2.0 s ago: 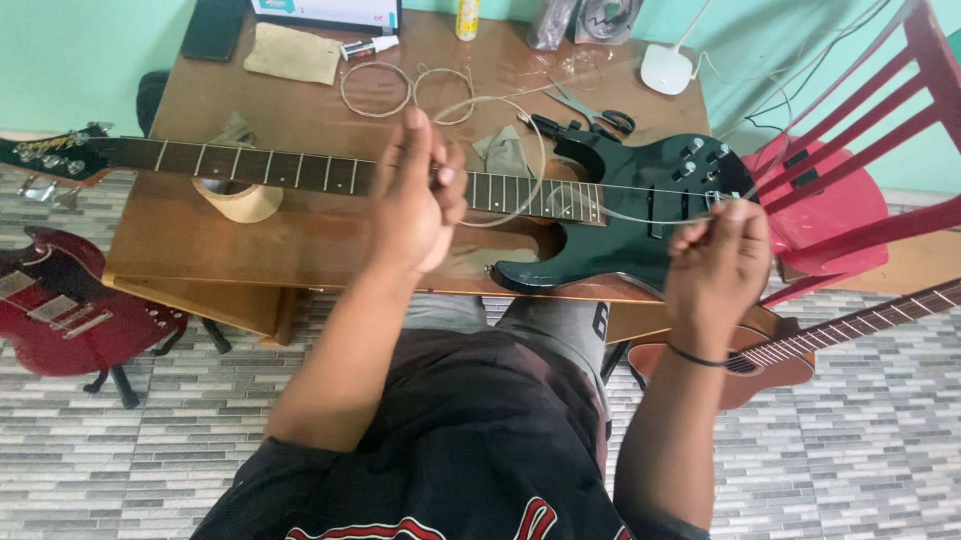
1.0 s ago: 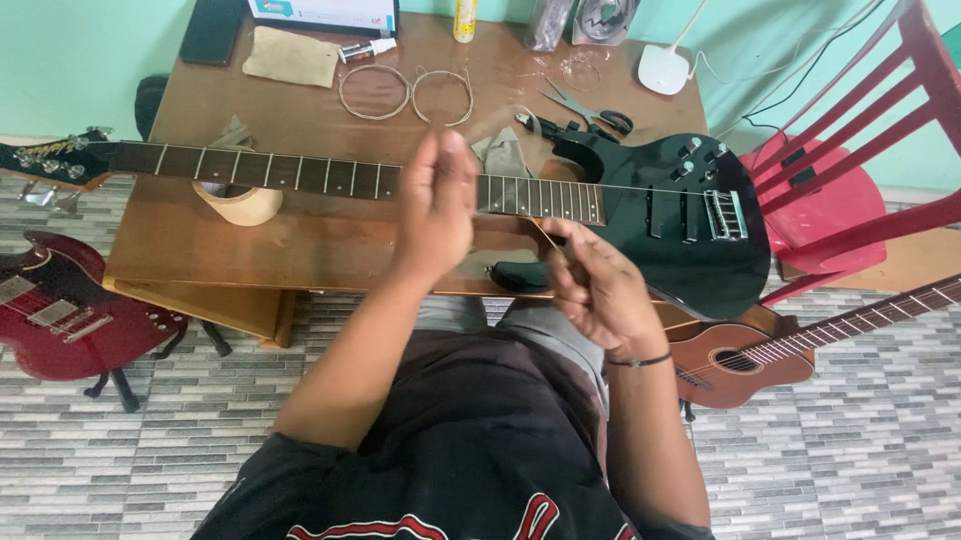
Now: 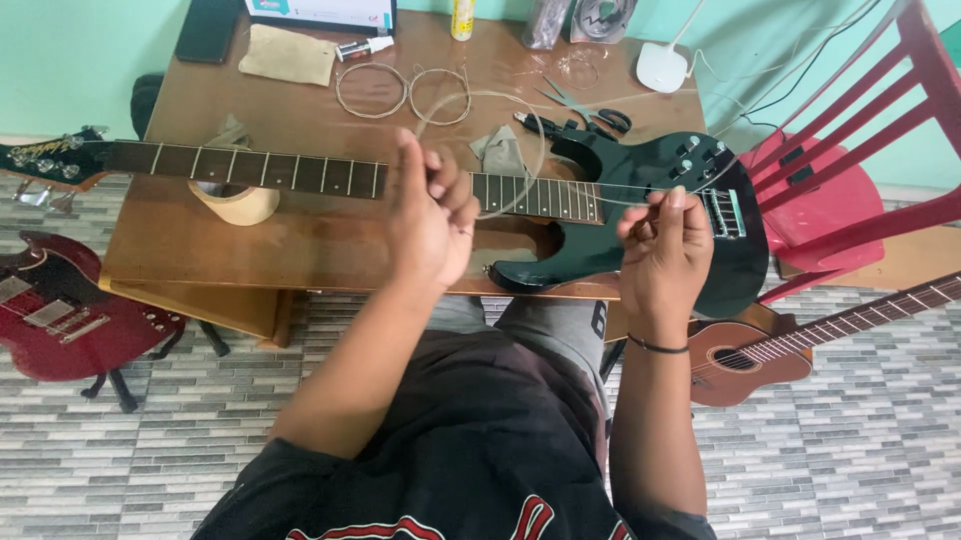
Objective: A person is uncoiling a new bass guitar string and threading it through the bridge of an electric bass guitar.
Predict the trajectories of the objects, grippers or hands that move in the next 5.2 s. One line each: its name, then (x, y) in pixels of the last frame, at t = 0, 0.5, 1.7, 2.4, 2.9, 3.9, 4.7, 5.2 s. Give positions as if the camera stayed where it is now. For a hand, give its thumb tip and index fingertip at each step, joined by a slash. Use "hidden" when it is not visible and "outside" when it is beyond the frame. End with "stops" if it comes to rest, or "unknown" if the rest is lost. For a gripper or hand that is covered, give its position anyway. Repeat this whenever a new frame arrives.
silver metal guitar string: (488, 154) (553, 214) (616, 208) (460, 157) (542, 196) (508, 175) (522, 219) (544, 228)
left hand: (394, 136)/(430, 167) (478, 162)/(503, 198) (573, 277)/(557, 272) (371, 114)/(393, 149) (472, 168)/(486, 192) (449, 161)/(467, 172) (497, 174)/(503, 206) (511, 178)/(521, 206)
right hand: (678, 196)/(655, 202) (602, 208)/(576, 229) (575, 194)/(560, 200) (642, 230)/(633, 244) (712, 192)/(688, 196) (586, 221)/(547, 233) (666, 182)/(661, 191) (602, 190)/(591, 214)

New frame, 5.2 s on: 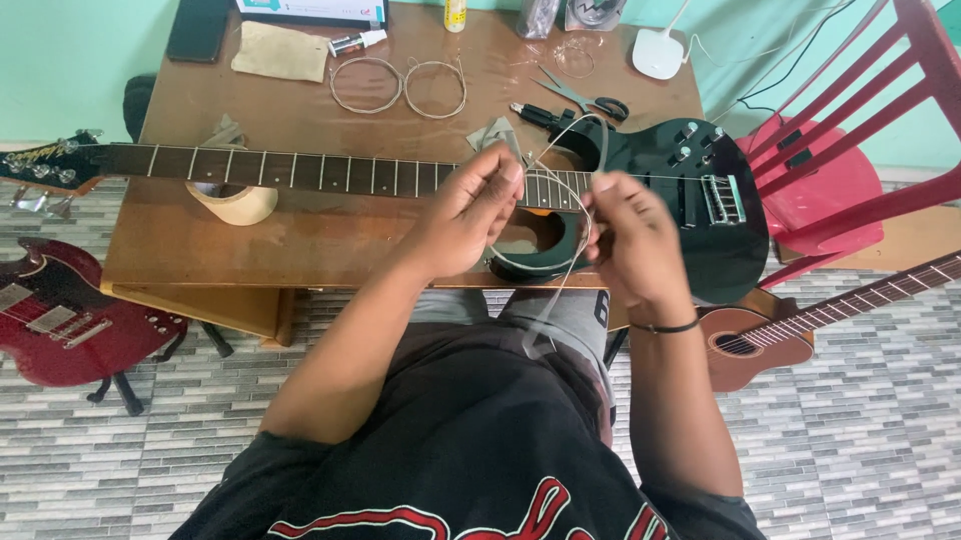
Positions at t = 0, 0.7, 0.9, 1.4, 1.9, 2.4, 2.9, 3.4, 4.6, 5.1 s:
silver metal guitar string: (544, 218) (503, 189) (504, 208) (565, 211) (568, 216) (533, 195) (535, 245) (533, 242) (529, 220) (526, 209)
left hand: (509, 169)/(519, 196) (454, 137)/(462, 169) (483, 153)/(470, 185) (505, 183)/(512, 206) (521, 194)/(537, 204) (481, 178)/(497, 186) (519, 204)/(523, 230) (509, 191)/(518, 216) (498, 173)/(510, 200) (486, 165)/(502, 189)
right hand: (601, 178)/(590, 202) (613, 236)/(594, 257) (649, 240)/(643, 252) (679, 188)/(680, 189) (630, 193)/(627, 203) (612, 223)/(566, 244) (600, 232)/(592, 241) (576, 230)/(569, 251) (569, 224)/(568, 221) (576, 222)/(561, 248)

